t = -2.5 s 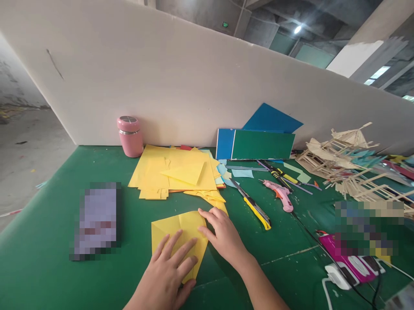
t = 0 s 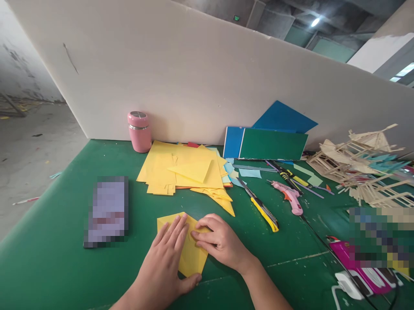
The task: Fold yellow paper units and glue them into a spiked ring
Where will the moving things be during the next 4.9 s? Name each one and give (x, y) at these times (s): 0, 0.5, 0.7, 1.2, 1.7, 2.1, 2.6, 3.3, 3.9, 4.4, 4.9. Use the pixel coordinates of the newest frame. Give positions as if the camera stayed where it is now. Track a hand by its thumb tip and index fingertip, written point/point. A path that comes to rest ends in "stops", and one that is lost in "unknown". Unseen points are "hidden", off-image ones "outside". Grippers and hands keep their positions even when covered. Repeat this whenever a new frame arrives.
left hand: (194, 270)/(193, 225) (194, 270)/(193, 225) (193, 271)/(193, 225) (194, 271)/(192, 227) (193, 271)/(192, 228) (192, 271)/(192, 224) (192, 270)/(193, 231) (194, 271)/(193, 232) (193, 268)/(194, 229) (194, 270)/(196, 232) (170, 225)/(158, 207)
right hand: (196, 240)/(188, 240) (196, 240)/(188, 240) (196, 240)/(188, 240) (196, 241)/(188, 241) (197, 239)/(187, 239) (196, 239)/(186, 239) (196, 233)/(188, 236) (203, 229)/(195, 234) (215, 221)/(205, 216) (204, 228)/(192, 218) (194, 241)/(183, 234)

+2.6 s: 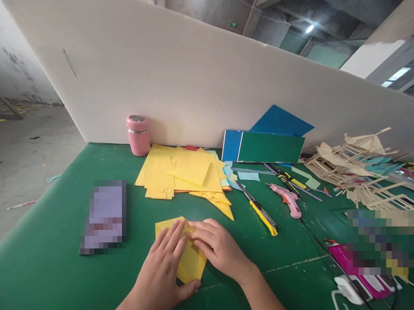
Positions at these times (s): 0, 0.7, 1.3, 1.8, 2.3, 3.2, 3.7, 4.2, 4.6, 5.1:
folded yellow paper unit: (183, 247) (183, 250) (185, 249) (184, 248) (183, 251) (183, 262) stops
left hand: (191, 276)/(192, 235) (193, 277)/(192, 237) (192, 274)/(193, 233) (193, 277)/(195, 237) (169, 230)/(157, 212) (174, 240)/(179, 243) (181, 254)/(188, 253) (174, 259)/(191, 250) (175, 258)/(194, 247) (175, 256)/(189, 253)
right hand: (195, 238)/(187, 241) (202, 234)/(194, 239) (215, 226)/(204, 221) (203, 233)/(190, 223) (193, 246)/(182, 239) (191, 253)/(180, 249) stops

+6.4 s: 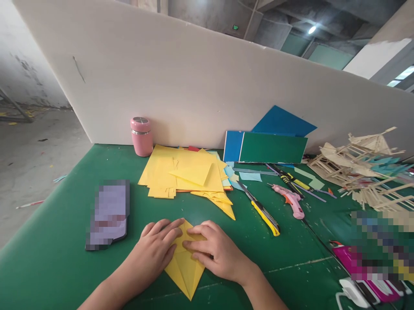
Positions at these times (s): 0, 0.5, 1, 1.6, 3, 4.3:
folded yellow paper unit: (185, 257) (186, 258) (186, 259) (184, 259) (192, 247) (195, 255)
left hand: (173, 241)/(181, 236) (170, 239)/(182, 237) (174, 240)/(179, 244) (159, 245)/(164, 252) (167, 233)/(162, 235) (180, 238)/(175, 233)
right hand: (192, 254)/(181, 247) (191, 255)/(182, 243) (188, 260)/(180, 237) (189, 258)/(181, 238) (192, 245)/(188, 229) (197, 233)/(194, 234)

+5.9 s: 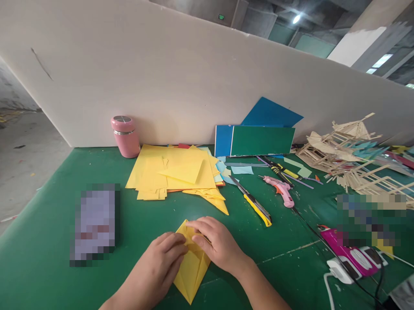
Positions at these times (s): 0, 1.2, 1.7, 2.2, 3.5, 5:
left hand: (179, 251)/(190, 254) (177, 251)/(194, 235) (177, 251)/(191, 237) (177, 251)/(194, 232) stops
right hand: (190, 237)/(183, 227) (205, 221)/(194, 226) (201, 227)/(193, 232) (202, 227)/(193, 232) (200, 228)/(193, 231) (201, 230)/(198, 230)

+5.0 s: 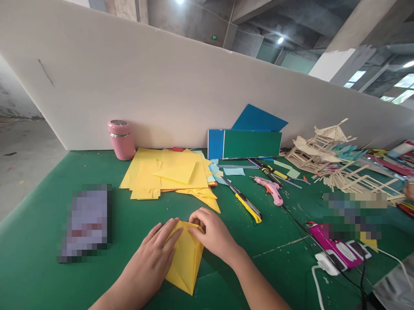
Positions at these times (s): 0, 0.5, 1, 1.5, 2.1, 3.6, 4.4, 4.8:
folded yellow paper unit: (184, 254) (185, 260) (182, 258) (181, 259) (174, 256) (175, 262) stops
left hand: (170, 248)/(187, 231) (173, 248)/(190, 232) (166, 246)/(186, 235) (175, 258)/(180, 233) (155, 228)/(158, 218) (158, 236)/(170, 234) (154, 240)/(164, 243) (155, 238)/(161, 245)
right hand: (193, 228)/(190, 227) (189, 227)/(181, 231) (186, 227)/(176, 225) (186, 226)/(177, 225) (189, 233)/(177, 241) (189, 230)/(172, 226) (186, 232)/(172, 226) (185, 232)/(171, 228)

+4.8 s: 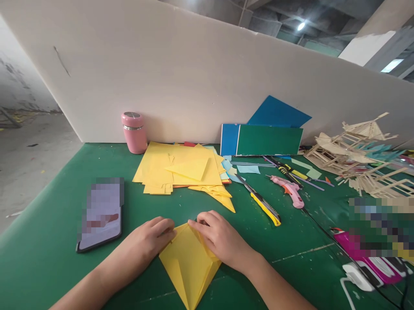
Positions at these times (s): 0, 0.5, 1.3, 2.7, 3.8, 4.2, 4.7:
folded yellow paper unit: (188, 262) (188, 260) (188, 262) (192, 261) (187, 230) stops
left hand: (169, 234)/(174, 241) (172, 236)/(184, 240) (164, 240)/(163, 254) (181, 260)/(177, 251) (176, 230)/(176, 227) (174, 224)/(171, 223) (174, 224)/(166, 222)
right hand: (198, 229)/(184, 224) (198, 230)/(184, 223) (200, 231)/(185, 223) (204, 224)/(193, 222) (205, 212)/(199, 212) (203, 225)/(206, 223) (199, 228)/(198, 213)

